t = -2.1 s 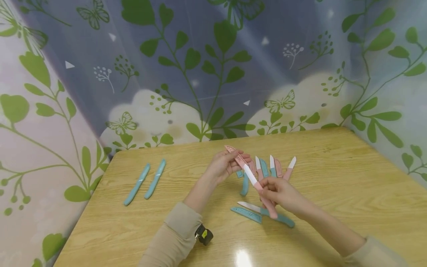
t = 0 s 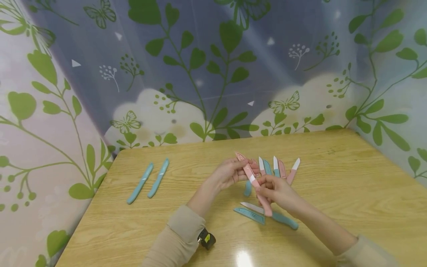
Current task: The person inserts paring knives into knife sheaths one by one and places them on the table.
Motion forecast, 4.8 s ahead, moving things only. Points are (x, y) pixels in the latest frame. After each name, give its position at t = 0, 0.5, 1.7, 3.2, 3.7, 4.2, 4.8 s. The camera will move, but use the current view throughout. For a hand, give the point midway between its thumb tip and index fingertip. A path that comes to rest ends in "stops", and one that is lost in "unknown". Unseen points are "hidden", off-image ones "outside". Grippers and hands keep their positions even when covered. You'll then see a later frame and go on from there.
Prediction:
pink paring knife: (258, 188) (257, 188) (208, 174) hidden hidden hidden (172, 182)
pink knife sheath: (245, 165) (246, 166) (209, 153) hidden hidden hidden (177, 167)
left hand: (250, 161) (251, 162) (211, 154) (181, 169) (181, 167) (192, 163) (235, 184)
right hand: (254, 185) (253, 183) (263, 183) unknown

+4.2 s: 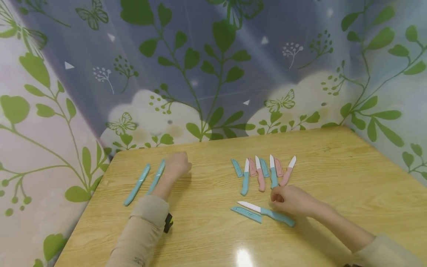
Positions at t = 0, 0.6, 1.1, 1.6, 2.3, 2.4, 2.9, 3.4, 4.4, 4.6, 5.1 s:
blue paring knife: (267, 212) (267, 212) (267, 212) (267, 212) (269, 213) (270, 213) (271, 212) (269, 204) (258, 192) (255, 192) (250, 188)
blue knife sheath: (247, 214) (247, 214) (247, 214) (249, 215) (248, 217) (249, 218) (242, 199) (230, 172) (222, 157) stops
left hand: (189, 164) (231, 183) (238, 206) (238, 207) (238, 210) (238, 210) (242, 197) (232, 168) (224, 151) stops
right hand: (270, 200) (268, 203) (265, 209) (266, 212) (268, 213) (269, 213) (268, 211) (265, 202) (255, 193) (251, 190) (245, 187)

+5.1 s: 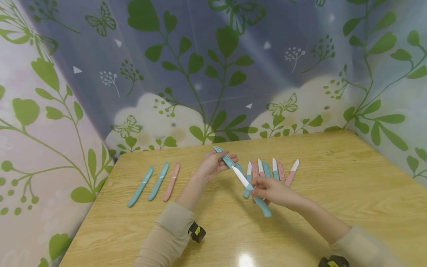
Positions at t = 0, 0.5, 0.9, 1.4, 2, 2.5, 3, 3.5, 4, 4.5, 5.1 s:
blue paring knife: (252, 190) (248, 188) (245, 186) (246, 185) stops
blue knife sheath: (225, 157) (224, 157) (223, 156) (225, 159) (229, 161) (230, 162) (232, 163) stops
left hand: (228, 151) (225, 147) (224, 146) (226, 149) (230, 152) (232, 153) (234, 154) (236, 154) (237, 156) (238, 155) (240, 165)
right hand: (247, 189) (244, 186) (241, 184) (240, 183) (241, 183) (241, 182) stops

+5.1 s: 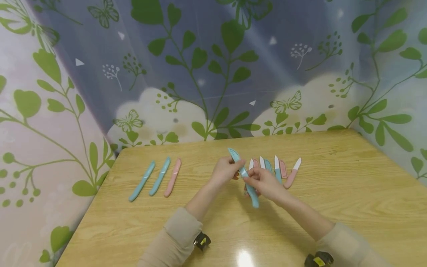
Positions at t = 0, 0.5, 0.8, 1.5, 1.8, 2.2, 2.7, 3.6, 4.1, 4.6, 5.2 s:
blue paring knife: (248, 180) (244, 178) (220, 172) (192, 176) (191, 178) (189, 181) stops
blue knife sheath: (238, 159) (237, 156) (219, 151) (194, 156) (193, 160) (192, 164) stops
pink paring knife: (294, 172) (294, 172) (294, 172) (294, 172) (294, 172) (294, 172) (295, 175) (309, 177) (313, 178) stops
left hand: (243, 163) (241, 164) (223, 157) (196, 166) (194, 168) (194, 170) (196, 168) (263, 162) (283, 175) (289, 182) (297, 183)
right hand: (243, 176) (242, 176) (252, 173) (277, 169) (286, 166) (292, 168) (291, 170) (303, 179) (305, 178) stops

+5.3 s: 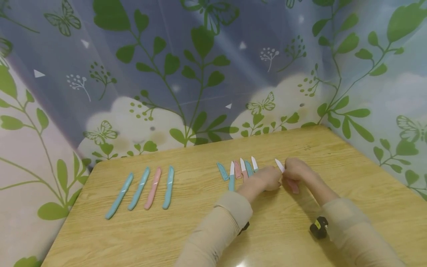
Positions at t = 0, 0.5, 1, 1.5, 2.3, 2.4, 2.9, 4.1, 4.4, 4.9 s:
pink paring knife: (287, 177) (290, 177) (291, 177) (295, 178) (290, 178) (288, 177) (269, 181) (252, 183) stops
pink knife sheath: hidden hidden hidden hidden (264, 155) (257, 154) (234, 148) (230, 151) stops
left hand: (274, 181) (276, 179) (278, 180) (280, 182) (260, 160) (254, 158) (238, 149) stops
right hand: (286, 175) (289, 176) (290, 176) (292, 177) (283, 173) (280, 173) (263, 176) (246, 179) stops

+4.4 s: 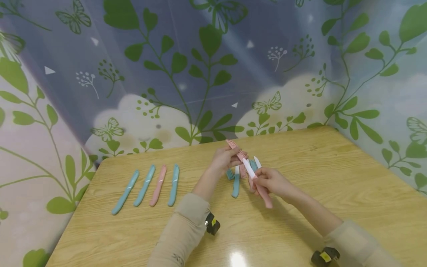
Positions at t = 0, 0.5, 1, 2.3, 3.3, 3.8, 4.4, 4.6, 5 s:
pink knife sheath: (236, 151) (237, 151) (239, 151) (243, 155) (244, 156) (240, 156) stops
left hand: (240, 148) (240, 148) (242, 149) (247, 153) (249, 155) (236, 143) (227, 139) (227, 140) (231, 141)
right hand: (252, 178) (252, 177) (254, 176) (255, 176) (255, 177) (251, 174) (245, 174) stops

